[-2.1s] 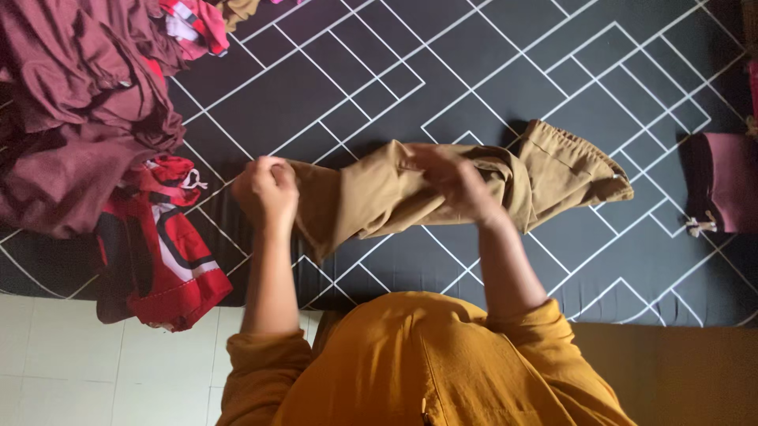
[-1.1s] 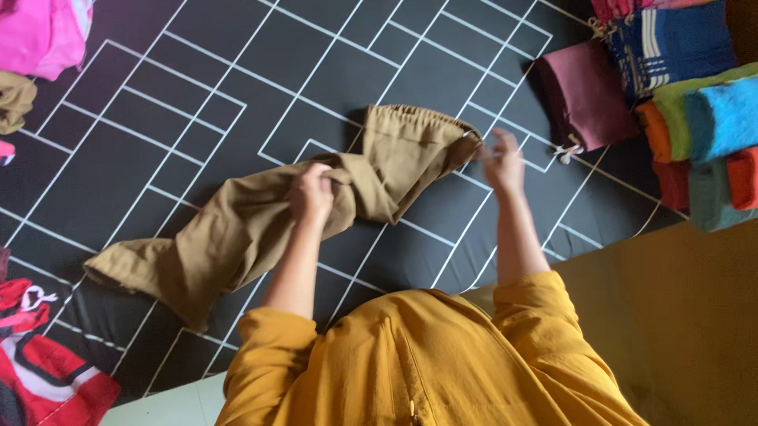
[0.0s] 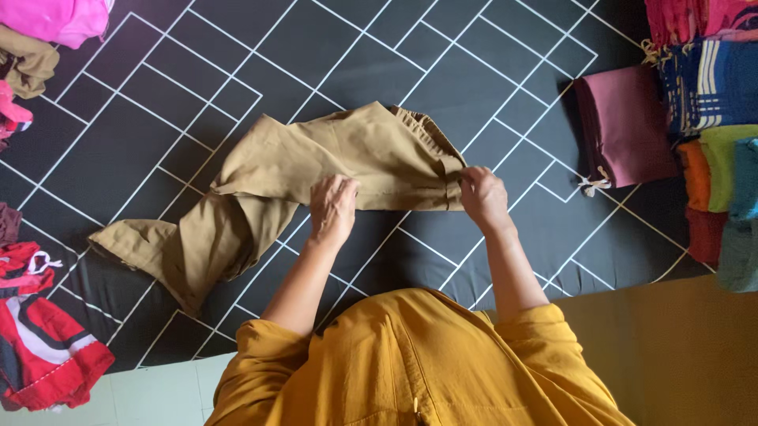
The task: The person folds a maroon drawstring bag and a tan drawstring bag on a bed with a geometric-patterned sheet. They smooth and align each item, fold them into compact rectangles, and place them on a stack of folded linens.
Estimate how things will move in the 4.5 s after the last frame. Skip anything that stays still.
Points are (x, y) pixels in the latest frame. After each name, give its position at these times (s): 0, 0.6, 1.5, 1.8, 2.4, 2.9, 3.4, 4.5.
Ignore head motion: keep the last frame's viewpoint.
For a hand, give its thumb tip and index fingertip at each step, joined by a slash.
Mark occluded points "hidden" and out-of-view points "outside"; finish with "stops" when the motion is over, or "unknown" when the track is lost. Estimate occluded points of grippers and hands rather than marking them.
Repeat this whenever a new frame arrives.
tan drawstring bag: (284, 180) (282, 173) (338, 198) (332, 199) (332, 73) (315, 158) (320, 176) (334, 174)
left hand: (355, 191)/(358, 185) (318, 194)/(315, 174) (334, 183)/(333, 180) (256, 197)/(263, 185) (155, 144)/(143, 116) (281, 216)/(283, 200) (487, 261)/(497, 246) (169, 231)/(157, 236)
right hand: (465, 179)/(466, 168) (483, 158)/(490, 151) (647, 144)/(672, 120) (674, 159)/(691, 139) (634, 110)/(646, 106) (531, 203)/(518, 191) (510, 114)/(513, 107) (256, 217)/(251, 201)

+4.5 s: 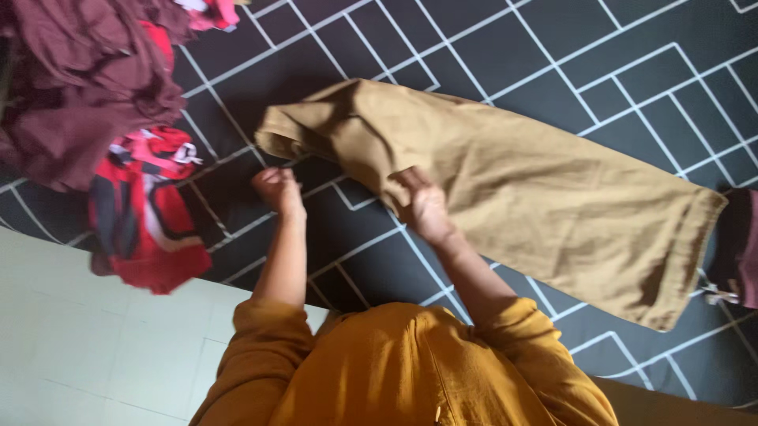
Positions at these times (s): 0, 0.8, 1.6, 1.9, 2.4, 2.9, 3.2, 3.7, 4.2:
tan drawstring bag: (480, 183) (476, 173) (439, 175) (438, 177) (397, 160) (415, 177) (440, 198) (448, 206) (483, 214)
left hand: (287, 168)/(274, 167) (293, 128)/(274, 108) (255, 220)/(249, 219) (253, 226)/(243, 226) (192, 189)/(181, 195) (215, 177)/(202, 166) (364, 244)/(368, 238) (414, 269)/(429, 263) (445, 274)/(454, 270)
right hand: (393, 192)/(396, 176) (448, 170)/(440, 149) (290, 85)/(280, 77) (249, 108)/(263, 81) (240, 15)/(246, 18) (292, 113)/(294, 82) (516, 212)/(511, 191) (660, 345)/(664, 344) (680, 337)/(685, 343)

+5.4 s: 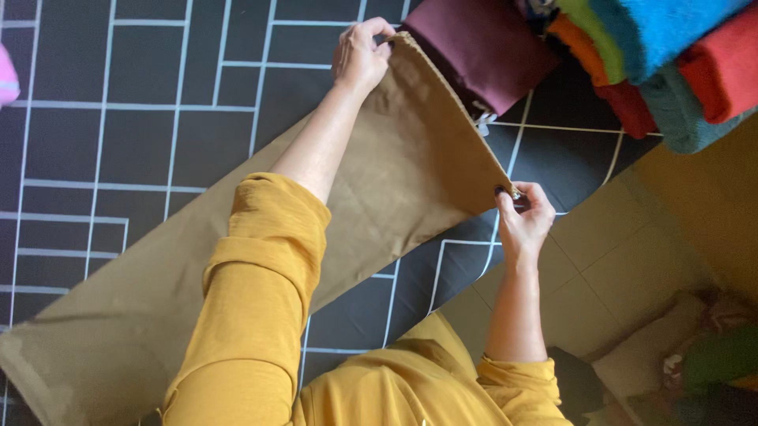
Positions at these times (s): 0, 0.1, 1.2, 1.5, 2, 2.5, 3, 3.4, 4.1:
tan drawstring bag: (314, 225) (319, 230) (129, 334) (104, 354) (71, 368) (96, 348) (33, 381) outside (62, 349)
left hand: (387, 45)/(389, 35) (377, 45)/(381, 35) (19, 295)/(9, 296) outside outside (95, 422)/(76, 424) outside outside outside
right hand: (502, 190)/(507, 189) (498, 195)/(503, 192) outside outside (25, 421)/(41, 406) outside outside outside (60, 242)/(44, 246)

